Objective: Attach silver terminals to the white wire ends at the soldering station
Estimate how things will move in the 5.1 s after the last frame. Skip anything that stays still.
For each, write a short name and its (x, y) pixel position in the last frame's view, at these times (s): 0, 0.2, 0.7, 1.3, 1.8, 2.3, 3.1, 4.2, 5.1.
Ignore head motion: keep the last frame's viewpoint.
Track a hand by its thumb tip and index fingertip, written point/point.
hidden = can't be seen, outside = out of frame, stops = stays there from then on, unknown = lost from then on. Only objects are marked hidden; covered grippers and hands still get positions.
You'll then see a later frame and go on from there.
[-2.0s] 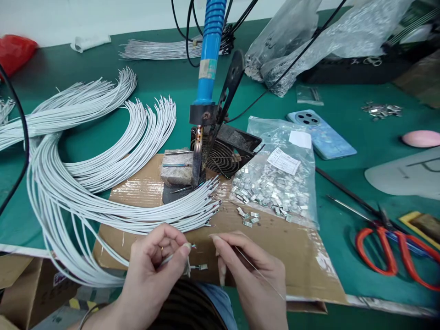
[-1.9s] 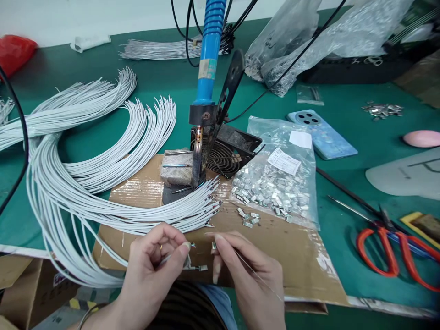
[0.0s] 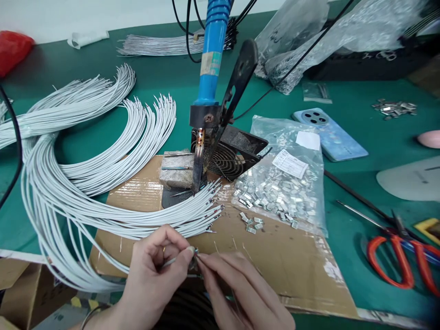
white wire: (168, 263) (168, 261) (169, 262) (171, 258) (168, 232) (170, 215) (172, 209) stops
silver terminal: (196, 259) (197, 256) (200, 249) (199, 247) (195, 222) (193, 203) (195, 194) stops
thin solder wire: (217, 247) (225, 256) (250, 281) (248, 283) (213, 236) (237, 245) (244, 235) (246, 238) (249, 241)
left hand: (190, 244)/(185, 259) (189, 242)/(184, 258) (200, 252)/(190, 259) (198, 250)/(194, 259) (188, 221)/(183, 229) (189, 204)/(186, 213) (187, 198)/(188, 206) stops
right hand: (209, 259)/(199, 261) (212, 257)/(205, 261) (206, 244)/(203, 247) (205, 244)/(199, 242) (222, 231)/(223, 255) (212, 217)/(213, 234) (215, 205)/(217, 223) stops

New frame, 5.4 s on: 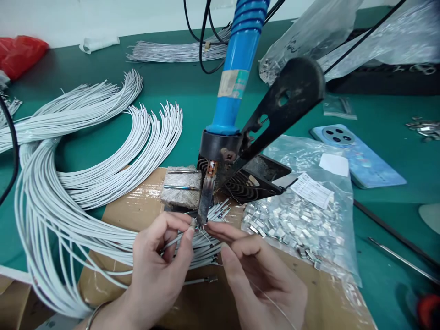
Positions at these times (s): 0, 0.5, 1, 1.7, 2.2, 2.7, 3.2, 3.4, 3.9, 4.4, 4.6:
thin solder wire: (268, 299) (268, 300) (264, 297) (263, 295) stops

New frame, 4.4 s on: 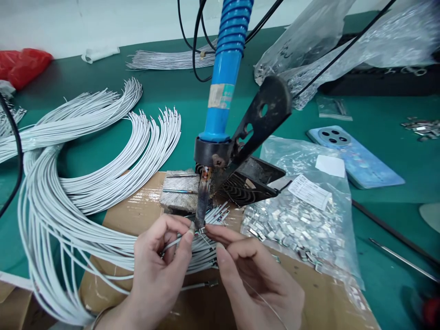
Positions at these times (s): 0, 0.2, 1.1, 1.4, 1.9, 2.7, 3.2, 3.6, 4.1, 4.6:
thin solder wire: (258, 296) (258, 297) (257, 295) (256, 295) (254, 293) (253, 292) (253, 290) (251, 288) (250, 288) (250, 292)
right hand: (217, 243)/(222, 267) (218, 244)/(221, 268) (216, 244)/(221, 267) (217, 243)/(222, 267) (213, 243)/(219, 267) (212, 243)/(217, 265) (212, 243)/(217, 263) (212, 241)/(217, 264) (210, 243)/(213, 261) (212, 244)/(214, 265)

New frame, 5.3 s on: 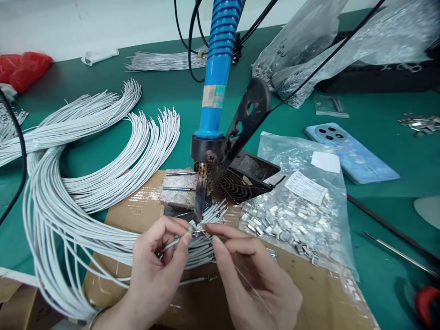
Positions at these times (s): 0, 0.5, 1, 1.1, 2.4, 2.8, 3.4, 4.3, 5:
white wire: (170, 245) outside stops
silver terminal: (199, 230) outside hidden hidden hidden hidden hidden hidden hidden
thin solder wire: (250, 285) (366, 318) outside outside outside outside outside outside outside
white wire: hidden hidden hidden (181, 279) (159, 303) (162, 308) (172, 307) (164, 309) (163, 315)
silver terminal: hidden hidden (261, 263) (261, 263) (200, 302) (206, 304) (232, 300) hidden hidden
left hand: (184, 233)/(185, 244) (162, 292)/(171, 285) (154, 268)/(169, 266) (153, 272)/(166, 276) (196, 291)/(185, 314) (197, 294)/(192, 318) (196, 293)/(201, 315) (193, 299)/outside (194, 307)/outside
right hand: (218, 239)/(219, 254) (405, 306)/(324, 283) (282, 269)/(277, 268) (270, 268)/(268, 264) (199, 295)/(193, 301) (205, 298)/(196, 295) (230, 290)/(224, 282) (261, 297)/(244, 289) (221, 312)/(207, 312)

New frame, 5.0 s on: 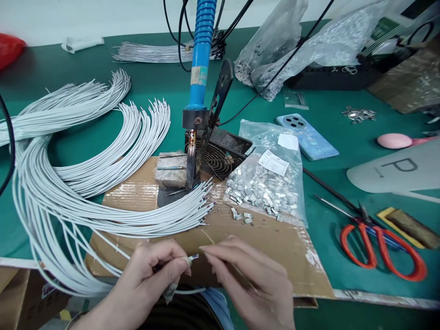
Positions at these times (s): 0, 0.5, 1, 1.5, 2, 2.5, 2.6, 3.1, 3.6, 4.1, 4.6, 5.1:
thin solder wire: (234, 266) (232, 271) (233, 274) (237, 274) (225, 260) (243, 272) (243, 273) (228, 282) (258, 264) (250, 262) (247, 262) (245, 263)
white wire: (164, 264) (163, 265) (163, 268) (164, 267) (167, 271) (169, 257) (171, 258) (166, 259) (165, 248) (168, 243) (170, 242) (172, 242)
silver terminal: hidden hidden hidden hidden hidden hidden hidden hidden (216, 241) (207, 238) (199, 238) (198, 240)
left hand: (189, 253)/(181, 279) (188, 253)/(186, 280) (190, 261)/(192, 285) (192, 264)/(188, 287) (194, 280)/(184, 301) (183, 252)/(187, 267) (183, 254)/(190, 267) (192, 241)/(187, 253) (191, 239)/(185, 246) (186, 237)/(185, 246) (190, 238)/(190, 248) (190, 239)/(192, 248)
right hand: (210, 255)/(199, 252) (194, 256)/(187, 257) (195, 265)/(188, 268) (195, 265)/(190, 273) (192, 282)/(193, 287) (195, 253)/(188, 256) (196, 253)/(189, 257) (197, 255)/(189, 255) (215, 234)/(211, 235) (208, 232)/(204, 236) (202, 233)/(200, 238) (201, 235)/(196, 236)

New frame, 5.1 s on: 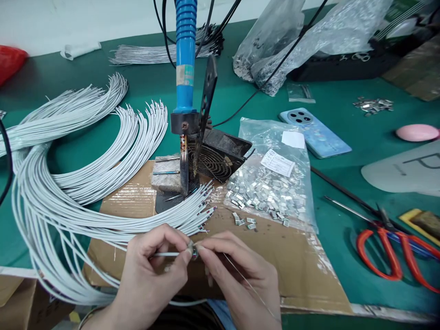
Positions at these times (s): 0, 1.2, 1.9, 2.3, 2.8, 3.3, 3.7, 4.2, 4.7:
thin solder wire: (245, 280) (215, 277) (219, 253) (221, 242) (226, 233) stops
white wire: (167, 254) (163, 235) (161, 225) (161, 218) (163, 209) stops
silver terminal: (195, 251) (187, 232) (186, 220) (186, 209) (186, 200) (186, 198) stops
left hand: (186, 249)/(188, 261) (182, 233)/(179, 235) (178, 222)/(177, 226) (177, 213)/(177, 215) (180, 204)/(178, 206) (180, 200)/(179, 203) stops
right hand: (197, 246)/(192, 248) (198, 257)/(208, 278) (199, 229)/(198, 236) (198, 214)/(201, 229) (199, 205)/(205, 220) (200, 204)/(204, 218) stops

